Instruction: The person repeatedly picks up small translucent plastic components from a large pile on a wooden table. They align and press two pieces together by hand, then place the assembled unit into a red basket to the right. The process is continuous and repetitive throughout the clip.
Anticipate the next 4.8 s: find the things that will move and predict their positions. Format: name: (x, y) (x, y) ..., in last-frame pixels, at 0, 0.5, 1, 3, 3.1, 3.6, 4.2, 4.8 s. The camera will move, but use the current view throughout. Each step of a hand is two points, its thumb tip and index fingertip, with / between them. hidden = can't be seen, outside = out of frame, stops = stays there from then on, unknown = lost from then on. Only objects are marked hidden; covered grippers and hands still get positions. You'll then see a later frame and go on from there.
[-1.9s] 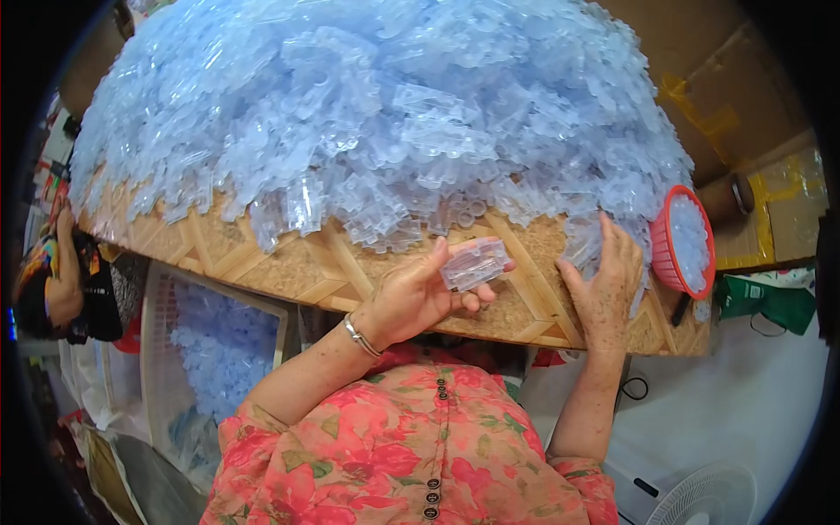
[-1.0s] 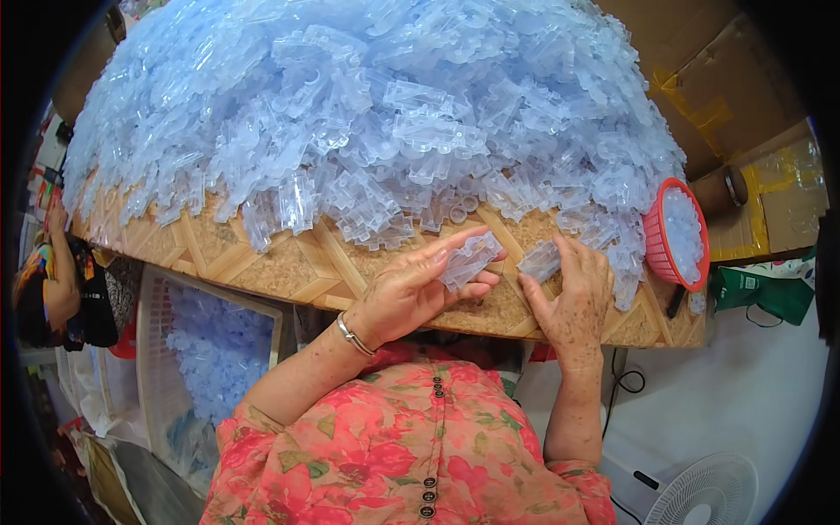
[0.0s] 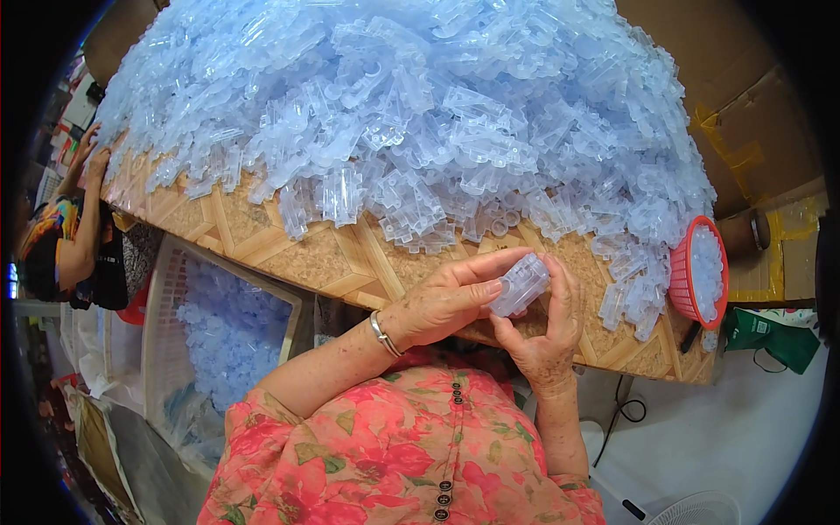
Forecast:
translucent plastic shell half: (517, 283) (519, 287) (526, 284) (520, 298) stops
translucent plastic shell half: (522, 287) (525, 289) (530, 287) (521, 303) stops
small round translucent cap: hidden hidden hidden (564, 286) (565, 288) (520, 296) stops
left hand: (503, 284)/(524, 250) (503, 291)/(526, 254) (510, 303)/(526, 255) (502, 313)/(517, 279) (503, 314)/(519, 278) (505, 315)/(519, 279) (507, 312)/(527, 277) (527, 303)/(540, 284)
right hand: (497, 310)/(545, 257) (498, 312)/(543, 257) (494, 310)/(549, 259) (572, 288)/(582, 283) (565, 296)/(572, 280) (526, 312)/(534, 292) (521, 312)/(533, 280) (535, 295)/(533, 295)

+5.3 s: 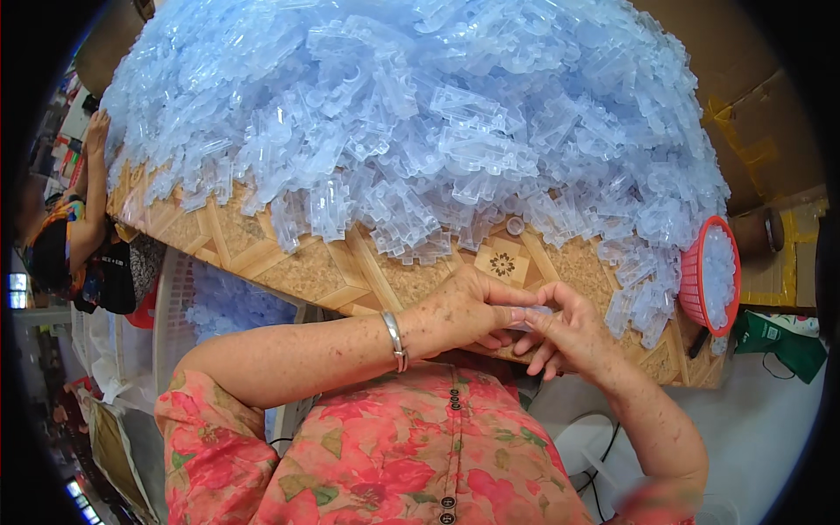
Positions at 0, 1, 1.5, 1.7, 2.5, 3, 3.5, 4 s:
translucent plastic shell half: hidden (545, 222) (546, 258) (538, 279) (535, 291) (527, 301) (527, 302) (518, 287)
translucent plastic shell half: hidden hidden hidden hidden hidden hidden (573, 231) (570, 263)
left hand: (524, 315)/(536, 296) (239, 324)/(228, 288) (514, 310)/(524, 252) (521, 288)/(527, 246) (519, 278)/(548, 270) (513, 292)/(540, 282) (510, 293)/(542, 279) (496, 270)/(531, 254)
right hand: (524, 310)/(530, 305) (548, 254)/(556, 232) (541, 287)/(549, 284) (518, 309)/(530, 293) (544, 302)/(562, 271) (569, 262)/(579, 241) (576, 261)/(581, 257) (566, 284)/(595, 267)

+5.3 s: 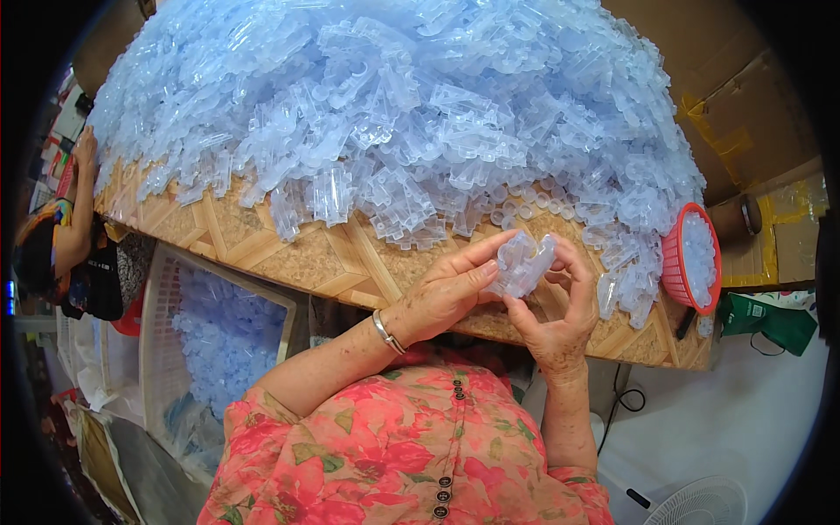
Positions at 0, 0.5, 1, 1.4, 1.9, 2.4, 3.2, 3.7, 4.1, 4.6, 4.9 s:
translucent plastic shell half: (513, 264) (515, 269) (517, 273) (518, 275) (519, 272) (528, 291) (518, 286) stops
translucent plastic shell half: (532, 268) (523, 273) (524, 277) (525, 279) (524, 276) (529, 297) (518, 291) stops
small round translucent cap: hidden hidden hidden hidden hidden hidden (506, 223) (547, 249) (553, 257) (519, 283) (514, 285)
left hand: (493, 262)/(519, 233) (501, 272)/(520, 236) (503, 282)/(520, 237) (507, 286)/(523, 240) (510, 291)/(522, 242) (513, 311)/(528, 271) (503, 301)/(522, 267) (499, 301)/(517, 268) stops
right hand: (507, 292)/(551, 247) (500, 298)/(539, 237) (502, 298)/(543, 239) (503, 300)/(542, 246) (493, 297)/(544, 243) (526, 311)/(546, 272) (509, 239)/(511, 215) (549, 257)/(548, 245) (555, 265)/(560, 248) (528, 298)/(537, 277) (519, 297)/(528, 277)

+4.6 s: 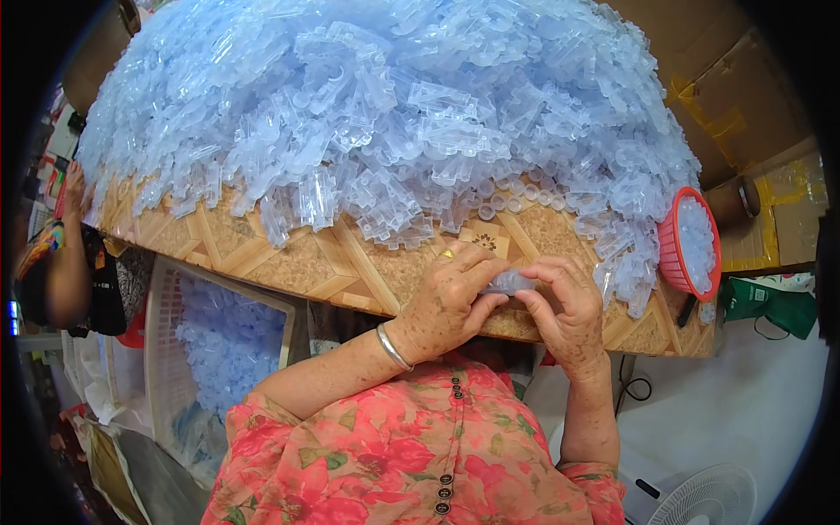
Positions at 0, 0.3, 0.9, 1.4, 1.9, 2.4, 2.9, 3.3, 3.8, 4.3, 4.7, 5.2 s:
translucent plastic shell half: hidden hidden hidden hidden hidden hidden (401, 205) (438, 215) (519, 251) (513, 255) (511, 248) (505, 244)
translucent plastic shell half: (605, 281) (605, 281) (605, 281) (605, 281) (605, 281) (605, 281) (605, 281) (605, 281) (605, 281) (605, 281) (601, 284) (580, 279)
left hand: (498, 297)/(506, 263) (496, 300)/(504, 266) (520, 288)/(531, 258) (517, 291)/(526, 277) (510, 292)/(521, 272) (206, 334)/(191, 310) (381, 313)/(381, 275) (408, 289)/(401, 229) (494, 260)/(504, 223) (494, 259)/(509, 240) (489, 250)/(493, 234) (485, 257)/(493, 228)
right hand: (520, 292)/(528, 270) (511, 291)/(519, 271) (526, 276)/(519, 270) (524, 276)/(519, 281) (525, 272)/(518, 275) (498, 286)/(501, 269) (398, 226)/(401, 178) (456, 237)/(462, 211) (512, 282)/(527, 263) (497, 296)/(502, 275) (587, 290)/(609, 285) (566, 306)/(586, 290)

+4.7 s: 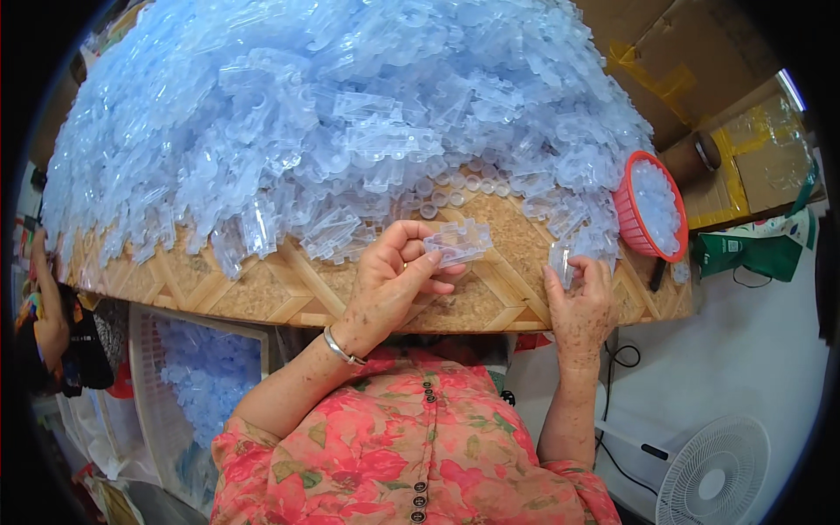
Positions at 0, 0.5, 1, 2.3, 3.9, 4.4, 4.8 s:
translucent plastic shell half: (458, 243) (452, 240) (449, 241) (459, 263) (467, 262) stops
translucent plastic shell half: (562, 264) (539, 262) (557, 264) (467, 267) (474, 265) stops
left hand: (435, 249)/(438, 232) (433, 256)/(439, 226) (432, 257)/(435, 228) (433, 263)/(441, 242) (446, 276)/(462, 233) (448, 285)/(462, 235) (454, 299)/(462, 240)
right hand: (548, 271)/(570, 264) (529, 292)/(546, 272) (553, 288)/(562, 251) (443, 296)/(485, 230) (444, 300)/(491, 233) stops

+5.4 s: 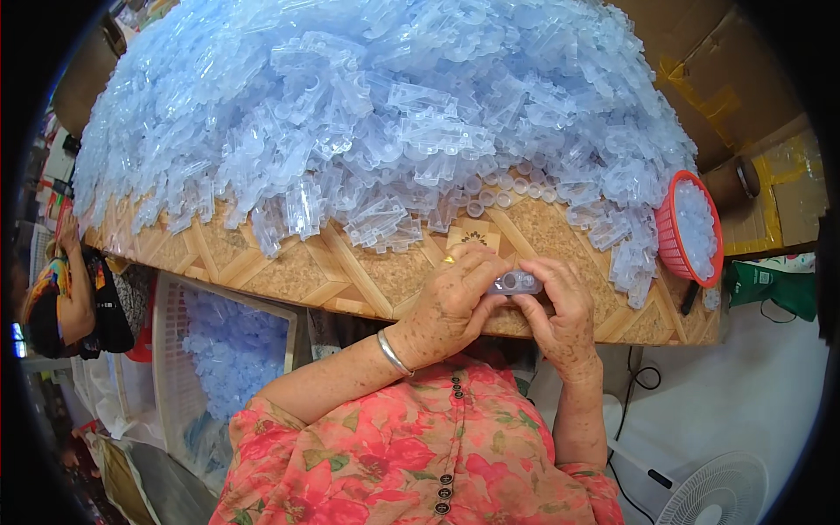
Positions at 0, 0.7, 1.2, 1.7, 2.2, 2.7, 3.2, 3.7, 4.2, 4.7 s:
small round translucent cap: hidden (537, 189) (553, 275) (566, 265) (509, 274) (509, 276) (507, 276) (512, 274) (518, 285) (506, 280)
left hand: (498, 296)/(512, 262) (496, 292)/(508, 259) (496, 296)/(508, 263) (500, 297)/(506, 260) (497, 296)/(502, 261) (498, 295)/(505, 251) (499, 285)/(494, 247) (513, 275)/(524, 259) (513, 281)/(526, 270) (500, 289)/(519, 260)
right hand: (516, 298)/(525, 263) (535, 208)/(539, 188) (553, 275)/(552, 279) (565, 273)/(574, 260) (515, 292)/(521, 272) (511, 291)/(520, 269) (538, 276)/(549, 250) (517, 272)/(516, 271) (513, 278)/(513, 279) (515, 274)/(513, 261)

